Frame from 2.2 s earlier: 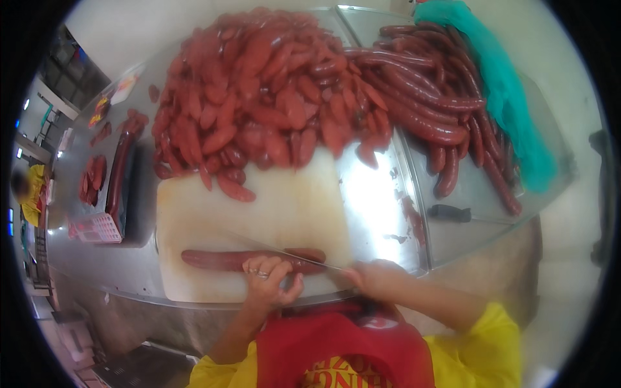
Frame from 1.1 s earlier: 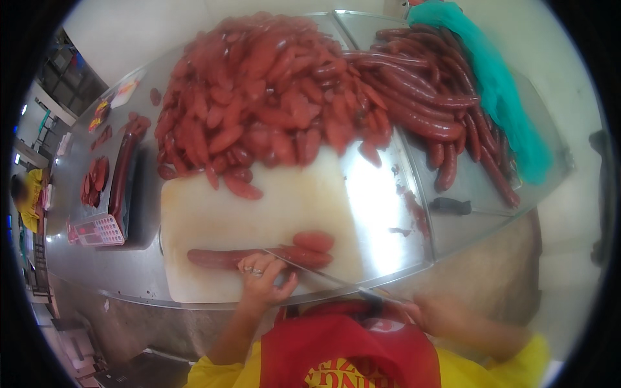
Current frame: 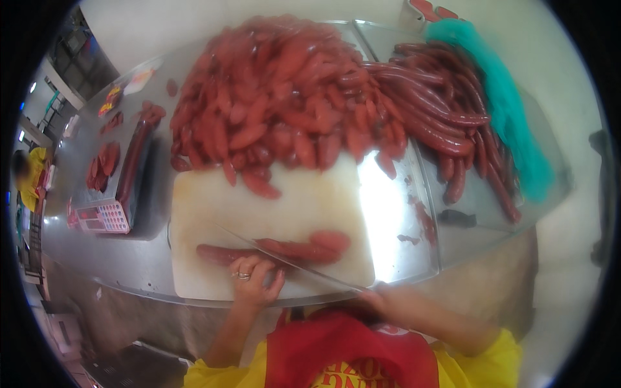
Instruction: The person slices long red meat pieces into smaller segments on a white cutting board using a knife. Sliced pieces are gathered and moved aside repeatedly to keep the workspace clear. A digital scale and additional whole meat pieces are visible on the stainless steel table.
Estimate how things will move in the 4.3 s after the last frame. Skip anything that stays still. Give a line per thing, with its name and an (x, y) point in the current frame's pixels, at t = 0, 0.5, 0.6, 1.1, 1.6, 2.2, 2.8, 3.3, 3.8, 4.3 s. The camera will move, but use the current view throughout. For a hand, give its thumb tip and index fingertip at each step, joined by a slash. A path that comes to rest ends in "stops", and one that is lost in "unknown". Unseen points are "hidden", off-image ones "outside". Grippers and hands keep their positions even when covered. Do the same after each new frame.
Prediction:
long kitchen knife: (310, 271) (274, 253) (286, 260) (266, 254) (303, 275) (309, 283) (304, 288) (264, 268) (243, 261) (290, 275)
long red sausage: (260, 255) (255, 255) (254, 253) (253, 254) (251, 252) (251, 248) (249, 248) (248, 247) (248, 247) (266, 240)
left hand: (278, 272)/(273, 266) (275, 271)/(271, 264) (270, 270)/(265, 264) (266, 269)/(260, 262) (258, 266)/(251, 260) (246, 266)/(244, 260) (238, 265)/(232, 258) (230, 263)/(222, 254) (229, 264)/(221, 258) (211, 246)/(202, 237)
right hand: (360, 297)/(377, 298) (311, 274)/(334, 280) (332, 284)/(354, 288) (302, 276)/(326, 281) (338, 299)/(362, 302) (347, 311)/(370, 311) (342, 318)/(364, 317) (309, 297)/(334, 300) (280, 286)/(306, 291) (330, 283)/(354, 301)

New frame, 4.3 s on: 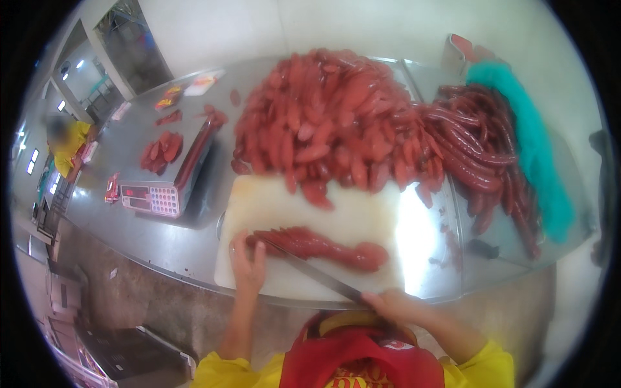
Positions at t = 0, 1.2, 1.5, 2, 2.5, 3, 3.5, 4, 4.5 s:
long kitchen knife: (328, 281) (402, 160) (446, 191) (480, 229) (508, 231) (491, 233) (386, 249) (398, 273) (355, 246)
long red sausage: (312, 246) (355, 78) hidden hidden hidden hidden hidden hidden hidden
long red sausage: (478, 151) (478, 151) (478, 151) (478, 151) (482, 153) (442, 177) (319, 243) (325, 241) (326, 239)
left hand: (261, 244)/(254, 235) (360, 100)/(329, 71) (378, 93)/(351, 62) (387, 83)/(367, 62) (476, 167)/(464, 151) (426, 202)/(428, 173) (318, 257)/(317, 240) (355, 264)/(354, 257) (354, 262)/(352, 256)
right hand: (365, 292)/(381, 314) (420, 171)/(407, 212) (458, 227)/(439, 256) (482, 278)/(465, 295) (506, 279)/(489, 293) (484, 285)/(463, 300) (412, 294)/(410, 305) (436, 292)/(445, 302) (383, 257)/(393, 271)

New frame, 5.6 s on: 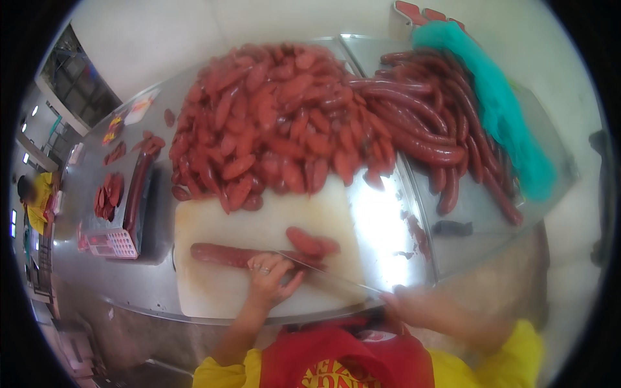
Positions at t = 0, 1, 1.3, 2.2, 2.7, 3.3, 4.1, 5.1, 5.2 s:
long kitchen knife: (344, 279) (281, 255) (336, 286) (266, 255) (295, 278) (304, 291) (266, 273) (253, 274) (276, 288)
long red sausage: (257, 259) (252, 261) (249, 257) (246, 256) stops
left hand: (299, 273)/(291, 269) (282, 273)/(276, 268) (280, 271)/(274, 265) (267, 272)/(257, 264) (257, 272)/(246, 264) (247, 272)/(237, 264) (236, 269)/(229, 261) (218, 269)/(210, 261) (219, 269)/(211, 261)
right hand: (377, 296)/(397, 302) (321, 273)/(340, 279) (370, 304)/(392, 311) (290, 272)/(311, 278) (323, 300)/(348, 309) (334, 313)/(360, 317) (291, 292)/(316, 299) (286, 297)/(311, 305) (312, 315)/(338, 321)

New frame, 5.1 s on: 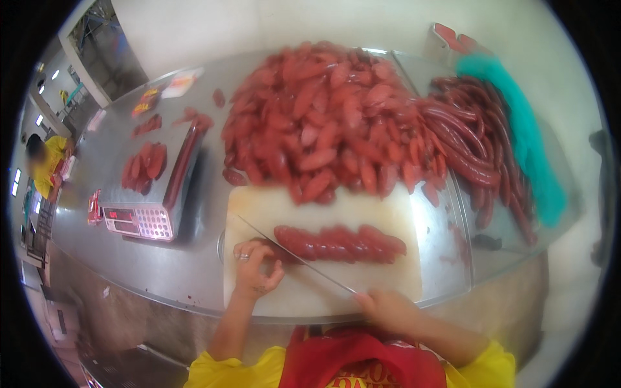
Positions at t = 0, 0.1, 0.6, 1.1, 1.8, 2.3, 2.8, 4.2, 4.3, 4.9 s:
long kitchen knife: (315, 270) (336, 285) (346, 292) (297, 258) (367, 297) (353, 292) (361, 278) (479, 210) (481, 217) (503, 207)
long red sausage: (322, 246) (322, 246) (321, 246) (326, 246) (336, 248) (336, 248) (339, 248) (372, 252) (367, 255) (406, 131)
left hand: (275, 263)/(270, 253) (275, 263)/(271, 254) (277, 262)/(271, 254) (274, 259)/(261, 245) (300, 282)/(299, 275) (299, 281)/(298, 274) (296, 276)/(280, 270) (367, 265)/(378, 226) (359, 300)/(377, 264) (407, 140)/(411, 131)
right hand: (352, 294)/(368, 303) (376, 312)/(393, 319) (384, 317)/(402, 322) (328, 277)/(344, 290) (410, 318)/(419, 318) (388, 309)/(402, 313) (410, 286)/(419, 307) (493, 226)/(477, 254) (494, 243)/(478, 272) (514, 244)/(495, 269)

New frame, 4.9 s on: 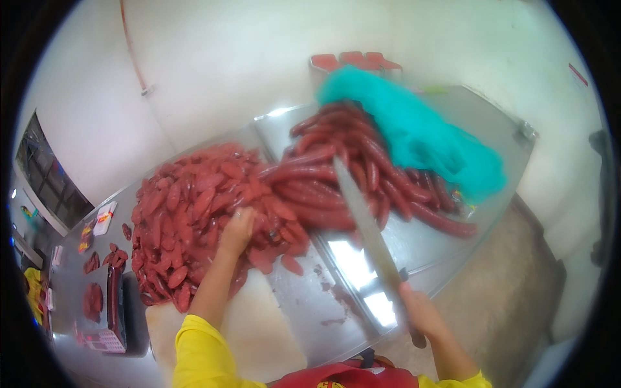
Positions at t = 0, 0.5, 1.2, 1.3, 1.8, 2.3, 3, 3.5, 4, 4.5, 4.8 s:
long kitchen knife: (375, 244) (408, 254) (300, 291) (276, 323) (283, 352) (302, 352) (304, 361) (247, 350) (241, 349) (285, 368) (221, 347)
thick red sausage: (320, 217) (334, 217) (220, 351) (213, 355) (205, 362) (205, 356) (203, 355) (203, 357) stops
left hand: (255, 222)/(256, 212) (324, 222)/(327, 203) (223, 359)/(224, 338) (216, 367)/(214, 345) (248, 363)/(238, 364) (248, 358)/(235, 359) (246, 358)/(235, 357) (244, 361)/(232, 359) (245, 361)/(232, 360) (239, 363)/(226, 360) (238, 364)/(225, 361)
right hand: (404, 280)/(397, 311) (429, 281)/(417, 310) (339, 329)/(343, 352) (315, 349)/(329, 360) (315, 362)/(337, 360) (344, 354)/(376, 349) (351, 372)/(380, 367) (284, 360)/(309, 360) (263, 361)/(285, 360) (326, 386)/(353, 384) (253, 358)/(272, 362)

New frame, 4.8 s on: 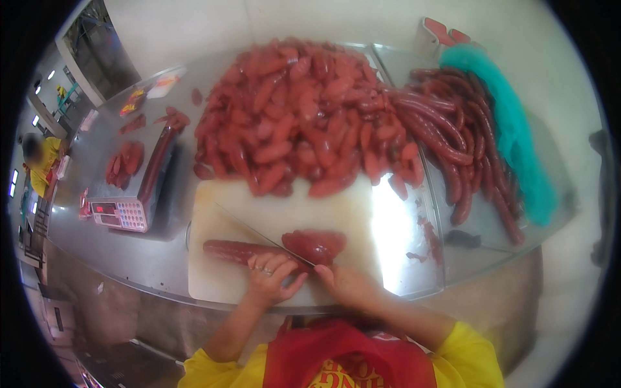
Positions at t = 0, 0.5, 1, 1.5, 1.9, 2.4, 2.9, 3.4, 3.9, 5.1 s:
long kitchen knife: (286, 250) (324, 280) (329, 293) (265, 248) (321, 296) (295, 281) (248, 252) (291, 288) (290, 291) (249, 272)
left hand: (300, 275)/(293, 269) (293, 275)/(287, 266) (279, 275)/(274, 266) (277, 276)/(271, 268) (272, 276)/(265, 267) (260, 274)/(253, 268) (259, 275)/(254, 268) (250, 273)/(243, 263) (236, 271)/(231, 262) (228, 271)/(221, 260)
right hand: (324, 272)/(335, 282) (359, 306)/(374, 308) (379, 326)/(392, 323) (300, 275)/(308, 273) (363, 325)/(379, 331) (334, 310)/(350, 311) (277, 276)/(296, 287) (323, 314)/(344, 323) (328, 321)/(344, 322) (275, 293)/(299, 305)

